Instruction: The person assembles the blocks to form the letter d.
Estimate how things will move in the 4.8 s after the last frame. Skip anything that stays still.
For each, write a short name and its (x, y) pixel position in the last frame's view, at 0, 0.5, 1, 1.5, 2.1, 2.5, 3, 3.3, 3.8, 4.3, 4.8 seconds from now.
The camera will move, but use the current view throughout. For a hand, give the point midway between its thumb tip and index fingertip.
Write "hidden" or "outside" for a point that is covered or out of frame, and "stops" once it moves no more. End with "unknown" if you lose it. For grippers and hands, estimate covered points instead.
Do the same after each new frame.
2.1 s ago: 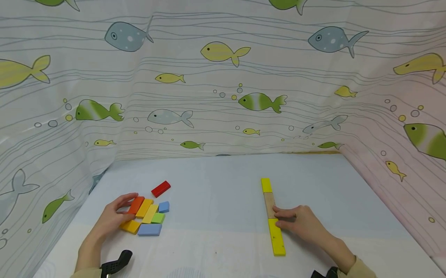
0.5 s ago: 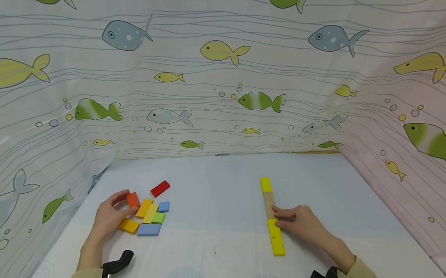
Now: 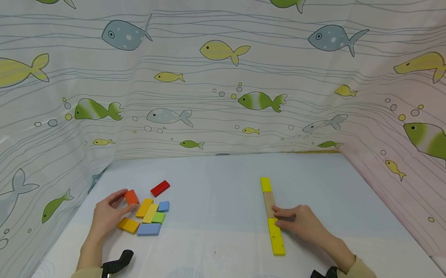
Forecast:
orange-red wooden block: (132, 198) (132, 196) (154, 191) (182, 189) (218, 184) (233, 183) (249, 181) (252, 178) (254, 176) (257, 172) (261, 170)
left hand: (126, 197) (127, 195) (148, 190) (178, 189) (213, 184) (230, 182) (245, 179) (249, 178) (250, 175) (252, 171) (256, 169)

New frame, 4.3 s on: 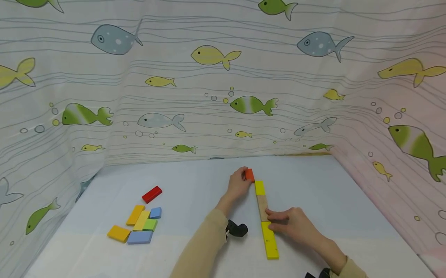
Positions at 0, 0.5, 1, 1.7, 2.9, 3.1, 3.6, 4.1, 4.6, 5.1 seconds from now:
left hand: (245, 174) (249, 172) (254, 174) (254, 174) (244, 184) (236, 190) (215, 201) (189, 205) (161, 199) (129, 202)

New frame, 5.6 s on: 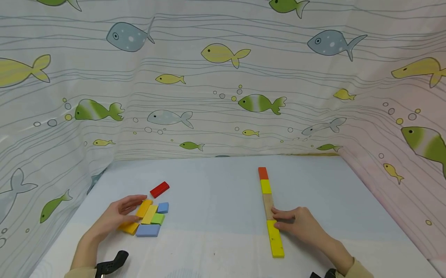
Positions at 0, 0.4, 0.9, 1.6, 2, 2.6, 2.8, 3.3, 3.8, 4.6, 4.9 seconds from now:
orange-yellow wooden block: (144, 208) (144, 207) (143, 204) (144, 201) (143, 200) (144, 193) (146, 193) (150, 193) (162, 196) (191, 195) (205, 194)
left hand: (138, 206) (140, 206) (137, 205) (136, 202) (135, 200) (135, 192) (137, 192) (141, 192) (153, 194) (182, 195) (197, 194)

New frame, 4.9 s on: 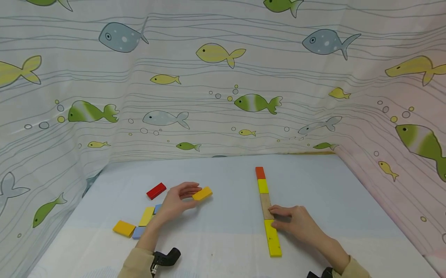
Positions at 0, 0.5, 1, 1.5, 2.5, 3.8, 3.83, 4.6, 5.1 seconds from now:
orange-yellow wooden block: (202, 195) (224, 195) (237, 194) (247, 196) stops
left hand: (194, 195) (216, 195) (229, 195) (241, 196) (243, 196) (219, 181) (217, 181) (174, 176) (147, 182)

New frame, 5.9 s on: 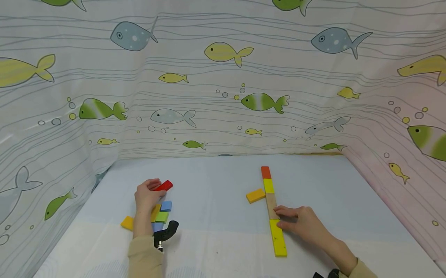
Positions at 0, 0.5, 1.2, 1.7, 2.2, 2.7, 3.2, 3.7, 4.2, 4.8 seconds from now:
dark red wooden block: (164, 186) (168, 186) (202, 180) (213, 193) (224, 202) (231, 205) (231, 208) (233, 207) (237, 205) (239, 204)
left hand: (156, 186) (160, 186) (195, 179) (209, 192) (221, 201) (227, 205) (227, 209) (224, 211) (227, 207) (230, 206)

